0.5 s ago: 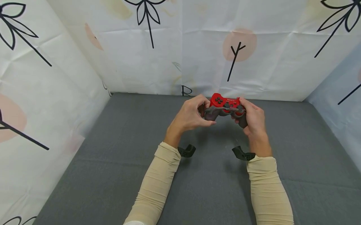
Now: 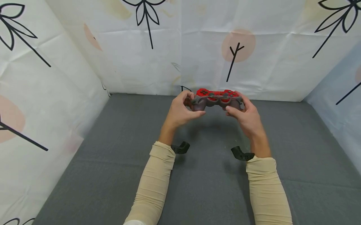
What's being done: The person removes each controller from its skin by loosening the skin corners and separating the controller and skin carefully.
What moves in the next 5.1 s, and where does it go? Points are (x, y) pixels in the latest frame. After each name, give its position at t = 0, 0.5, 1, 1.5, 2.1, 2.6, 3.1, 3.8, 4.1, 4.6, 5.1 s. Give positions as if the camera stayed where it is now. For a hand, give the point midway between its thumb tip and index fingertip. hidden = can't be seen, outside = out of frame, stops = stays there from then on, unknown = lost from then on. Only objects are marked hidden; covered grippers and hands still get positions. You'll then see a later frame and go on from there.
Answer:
red game controller: (218, 96) (212, 95) (213, 95) (214, 98) (211, 106) (211, 108) (211, 108) (212, 112) (212, 112) (211, 111) (211, 108)
translucent gray silicone controller skin: (217, 102) (212, 100) (212, 100) (213, 101) (211, 110) (211, 112) (211, 112) (212, 116) (212, 116) (211, 116) (210, 113)
left hand: (198, 106) (191, 104) (193, 102) (196, 102) (195, 110) (196, 112) (196, 113) (196, 118) (196, 118) (196, 118) (196, 114)
right hand: (231, 98) (228, 104) (228, 108) (228, 102) (225, 110) (225, 113) (226, 112) (227, 116) (227, 117) (226, 116) (224, 115)

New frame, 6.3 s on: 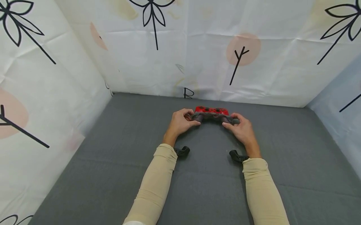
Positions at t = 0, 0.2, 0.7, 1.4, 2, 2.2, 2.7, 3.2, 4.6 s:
left hand: (196, 119) (197, 120) (197, 121) (196, 121) (195, 121) (198, 120) (200, 121) (200, 117) (199, 108)
right hand: (227, 120) (227, 120) (227, 121) (226, 123) (225, 124) (223, 124) (222, 124) (219, 119) (226, 117)

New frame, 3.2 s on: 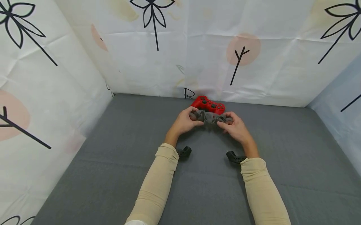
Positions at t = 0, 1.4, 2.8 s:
translucent gray silicone controller skin: (210, 117) (210, 119) (207, 128)
left hand: (201, 117) (199, 108) (196, 123)
right hand: (220, 120) (227, 117) (220, 125)

